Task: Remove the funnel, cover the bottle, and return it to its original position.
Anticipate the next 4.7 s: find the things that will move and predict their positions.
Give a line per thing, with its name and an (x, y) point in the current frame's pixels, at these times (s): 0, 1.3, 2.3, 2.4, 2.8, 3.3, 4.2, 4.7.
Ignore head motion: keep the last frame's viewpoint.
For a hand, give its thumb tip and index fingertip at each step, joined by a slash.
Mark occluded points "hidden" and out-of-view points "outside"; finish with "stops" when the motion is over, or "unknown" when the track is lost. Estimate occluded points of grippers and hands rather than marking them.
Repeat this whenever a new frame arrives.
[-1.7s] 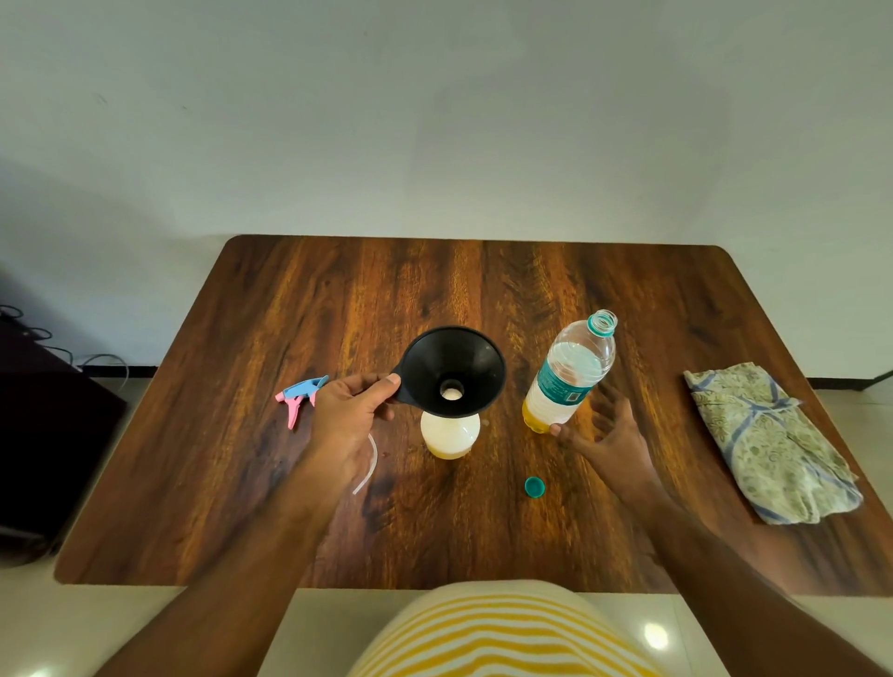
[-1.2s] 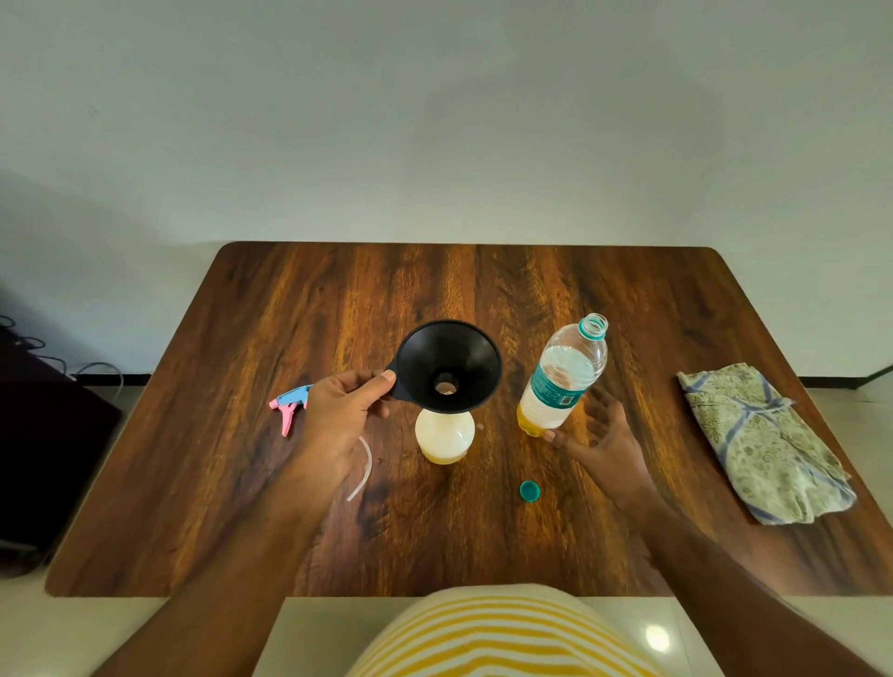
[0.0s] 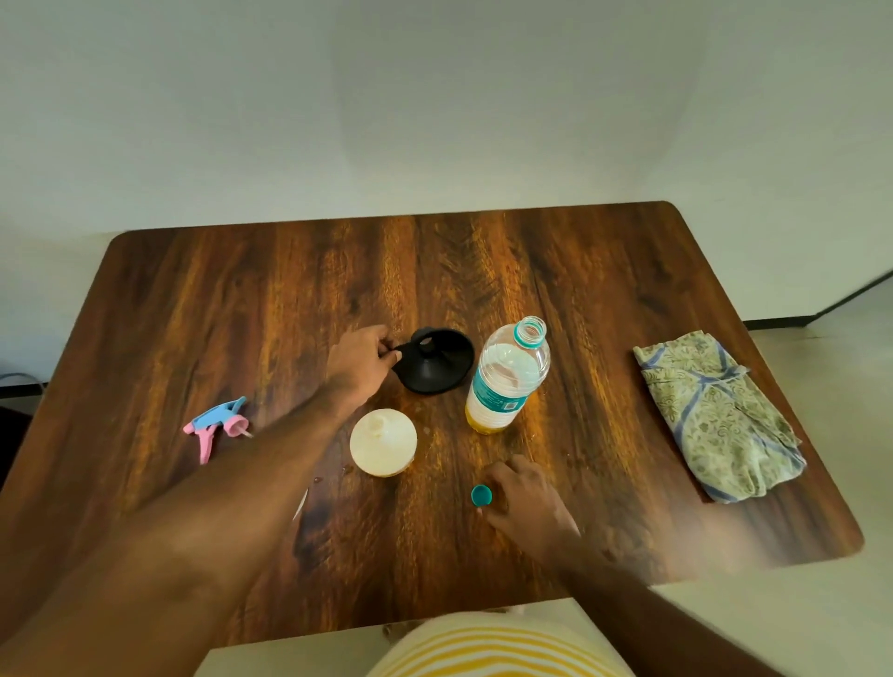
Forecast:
black plastic funnel: (434, 359) (397, 364) stops
clear plastic bottle with teal label: (504, 380) (512, 379) (510, 379) (510, 380) (510, 384) (507, 383) (510, 371) (615, 275)
teal bottle cap: (481, 496) (581, 316) (533, 329) (533, 328) (534, 332) (534, 331) (549, 317) (696, 197)
left hand: (401, 356)/(398, 353) (549, 389)/(507, 308) (548, 370)/(510, 313) (549, 369)/(510, 313) (547, 369)/(507, 314) (547, 371)/(509, 316) (506, 391)/(477, 325) (537, 376)/(516, 317)
right hand: (479, 499)/(483, 466) (571, 333)/(585, 313) (516, 332)/(529, 300) (521, 331)/(524, 306) (518, 340)/(523, 317) (520, 327)/(534, 310) (514, 323)/(538, 303) (660, 195)/(681, 201)

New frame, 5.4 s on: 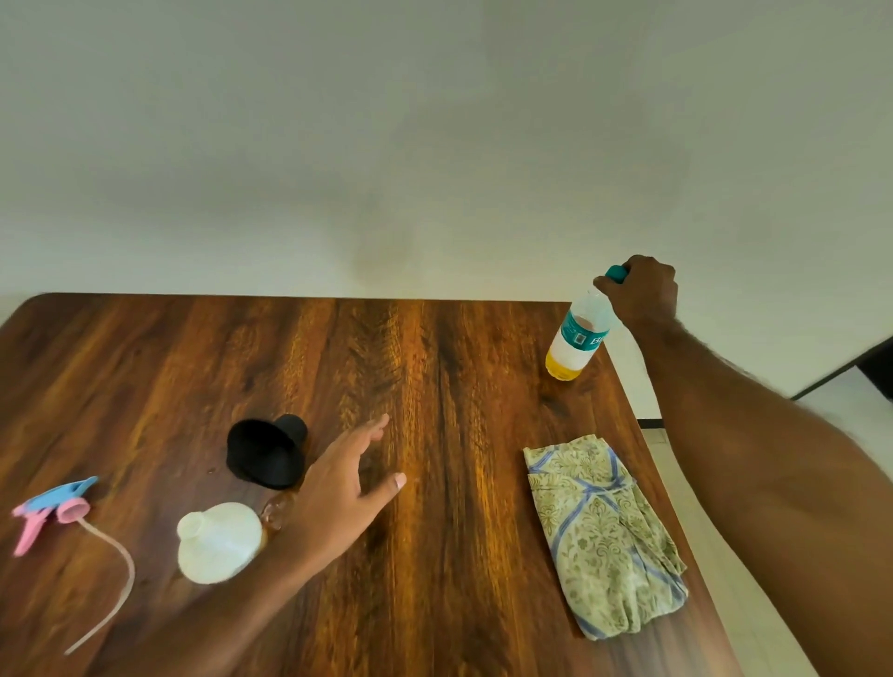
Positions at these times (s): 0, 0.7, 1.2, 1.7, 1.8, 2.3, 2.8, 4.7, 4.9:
black plastic funnel: (266, 451) (266, 451) (266, 451) (266, 451) (266, 451) (266, 451) (266, 451) (514, 375) (490, 381)
left hand: (403, 479)/(389, 414) (370, 496)/(357, 436) (144, 561)/(144, 558) (50, 575)/(50, 556) (58, 559)/(55, 541) (44, 532)/(42, 518) (74, 537)/(75, 523) unknown
right hand: (601, 275)/(623, 276) (589, 289)/(618, 260) (313, 482)/(328, 470) (228, 561)/(241, 544) (230, 556)/(241, 543) (229, 531)/(235, 525) (282, 437)/(302, 425) (534, 357)/(543, 345) (500, 353)/(511, 341)

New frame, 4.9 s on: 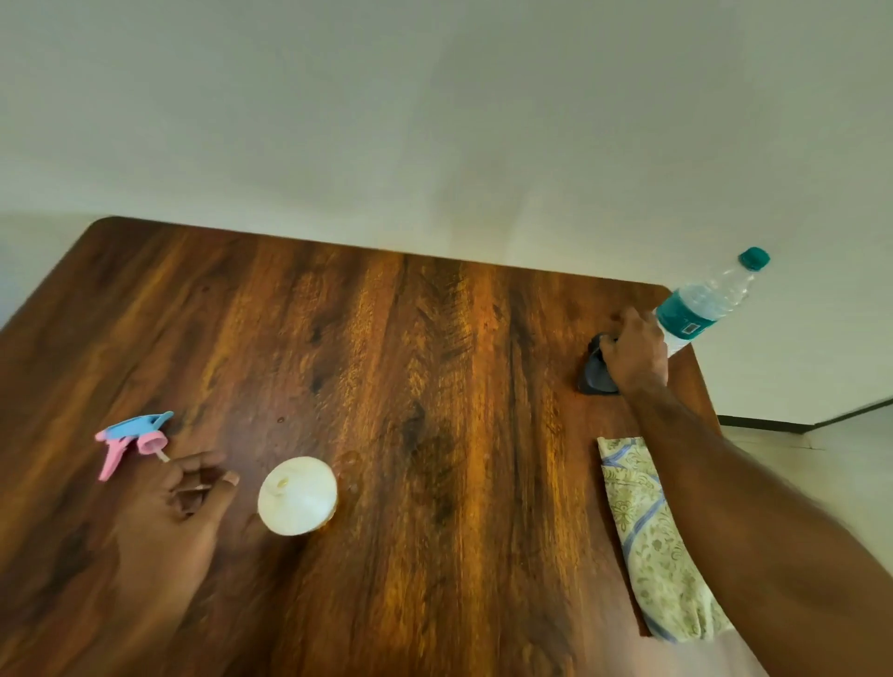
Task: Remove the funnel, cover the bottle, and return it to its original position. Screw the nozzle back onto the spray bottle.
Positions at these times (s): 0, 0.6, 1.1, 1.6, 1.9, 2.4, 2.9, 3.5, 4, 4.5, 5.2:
black plastic funnel: (597, 367) (453, 418) stops
blue and pink spray nozzle with tube: (134, 431) (134, 431) (152, 413) (197, 352) (291, 388) (354, 413) (354, 394) (447, 425) (512, 441) (501, 384) (455, 191)
translucent white spray bottle: (297, 496) (297, 496) (297, 496) (297, 496) (297, 496) (297, 496) (297, 496) (297, 496) (308, 490) (282, 474) (249, 443)
left hand: (224, 482)/(217, 464) (134, 499)/(133, 500) (156, 404)/(139, 417) (196, 387)/(201, 387) (256, 427)/(275, 412) (311, 429)/(343, 414) (317, 422)/(331, 401) (247, 456)/(244, 407) (319, 542)/(297, 454) (304, 529)/(270, 437) (275, 504)/(231, 388)
right hand: (600, 335)/(613, 323) (325, 493)/(324, 469) (315, 563)/(315, 532) (268, 527)/(281, 500) (250, 460)/(266, 431) (300, 476)/(320, 427) (304, 463)/(333, 409) (416, 446)/(428, 418) (487, 437)/(486, 433) (471, 373)/(478, 377) (410, 175)/(430, 214)

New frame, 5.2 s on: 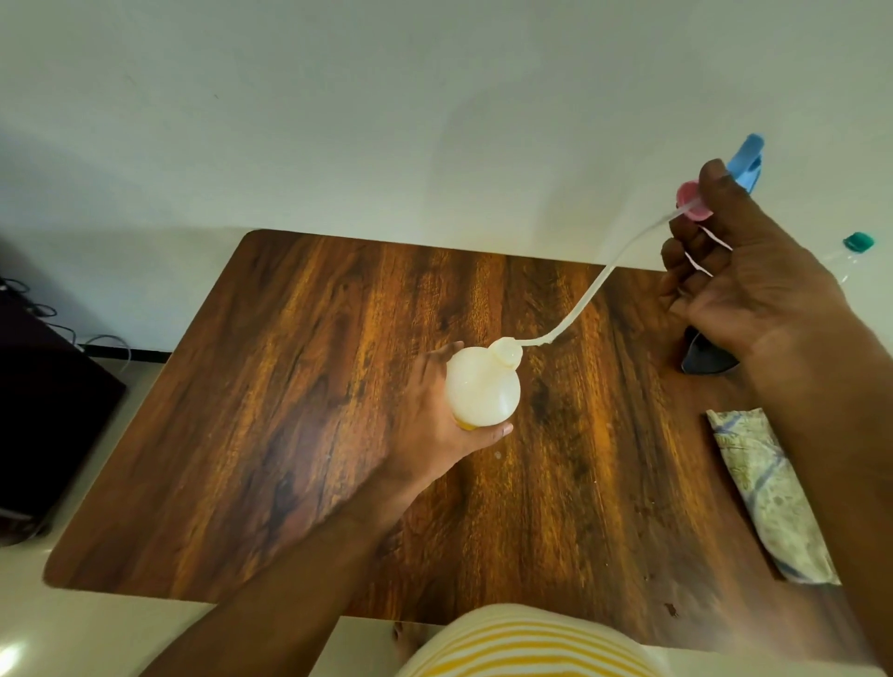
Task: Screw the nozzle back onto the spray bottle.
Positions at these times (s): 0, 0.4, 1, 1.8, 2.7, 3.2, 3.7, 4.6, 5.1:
blue and pink spray nozzle with tube: (737, 173) (696, 181) (617, 210) (611, 242) (669, 120) (688, 96) (709, 98) (720, 117) (701, 138)
translucent white spray bottle: (483, 385) (494, 388) (507, 381) (536, 363) (580, 293) (599, 286) (609, 291) (617, 305) (615, 318)
left hand: (514, 429)/(463, 344) (524, 435)/(472, 342) (545, 431)/(491, 332) (577, 416)/(519, 315) (628, 362)/(558, 246) (644, 358)/(574, 238) (658, 364)/(583, 243) (662, 379)/(594, 254) (655, 388)/(595, 269)
right hand: (712, 164)/(678, 196) (663, 177)/(648, 201) (584, 252)/(586, 230) (587, 299)/(571, 265) (643, 174)/(600, 164) (664, 163)/(628, 153) (676, 164)/(647, 154) (732, 164)/(660, 153) (677, 187)/(622, 179)

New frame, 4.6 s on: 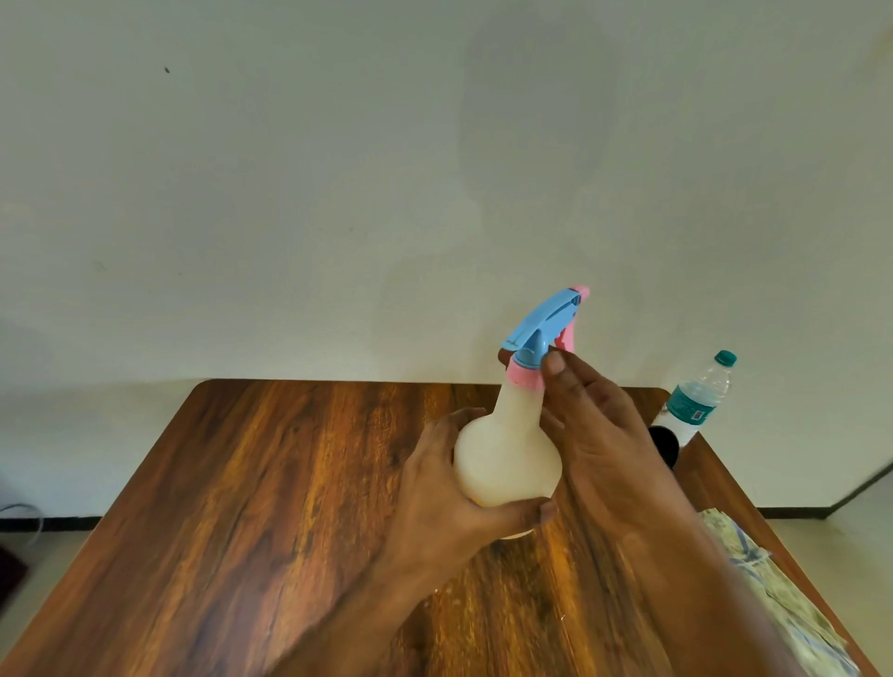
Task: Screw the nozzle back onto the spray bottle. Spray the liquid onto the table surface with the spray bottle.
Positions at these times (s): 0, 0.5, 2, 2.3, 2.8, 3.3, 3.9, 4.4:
blue and pink spray nozzle with tube: (543, 328) (538, 337) (529, 324) (542, 354) (553, 440) (561, 566) (546, 612) (581, 537)
translucent white spray bottle: (507, 459) (508, 470) (509, 472) (511, 482) (531, 527) (544, 622) (533, 652) (548, 616)
left hand: (557, 519)/(493, 410) (553, 527)/(497, 421) (510, 509)/(506, 429) (512, 526)/(505, 440) (553, 582)/(519, 487) (574, 675)/(528, 584) outside/(519, 610) outside/(524, 583)
right hand: (550, 364)/(516, 345) (526, 373)/(495, 361) (531, 366)/(495, 354) (531, 403)/(507, 388) (551, 489)/(541, 465) (562, 609)/(558, 580) (546, 645)/(546, 615) (579, 574)/(568, 550)

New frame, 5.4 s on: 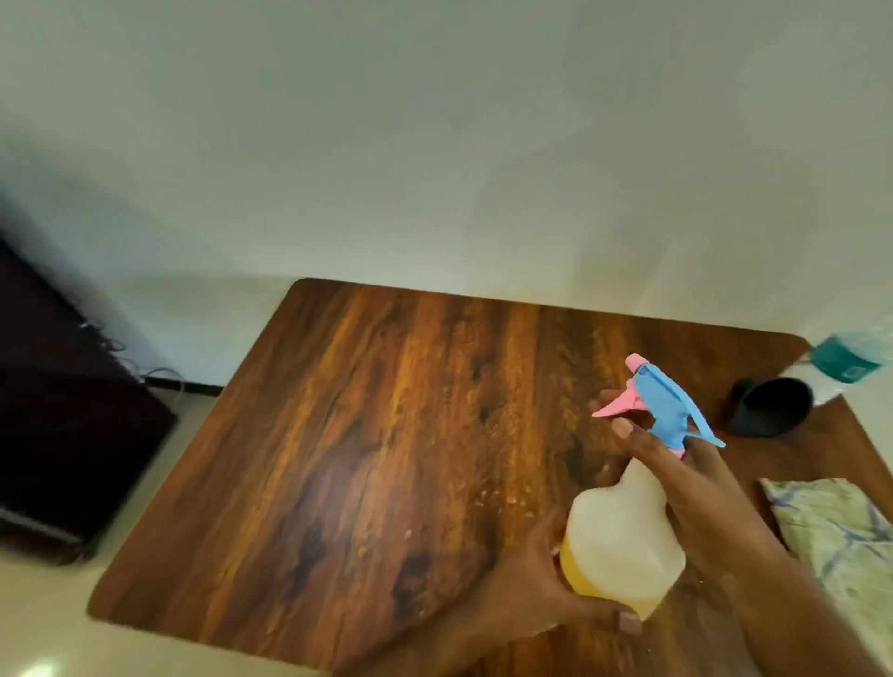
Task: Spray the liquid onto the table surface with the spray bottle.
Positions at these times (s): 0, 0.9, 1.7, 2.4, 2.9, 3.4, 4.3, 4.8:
blue and pink spray nozzle with tube: (664, 403) (449, 477) (535, 425) (556, 442) (546, 447) (564, 446) (545, 449) (540, 450)
translucent white spray bottle: (622, 546) (505, 597) (547, 566) (571, 583) (563, 578) (588, 592) (578, 595) (574, 592)
left hand: (630, 612)/(608, 505) (392, 597)/(377, 567) (398, 529)/(404, 511) (468, 529)/(471, 515) (512, 422)/(527, 381) (523, 429)/(536, 404) (506, 436)/(525, 404) (503, 439)/(516, 413)
right hand: (624, 437)/(608, 420) (426, 502)/(449, 499) (500, 444)/(503, 437) (530, 469)/(524, 445) (517, 479)/(512, 471) (532, 485)/(527, 460) (512, 480)/(505, 457) (509, 481)/(503, 467)

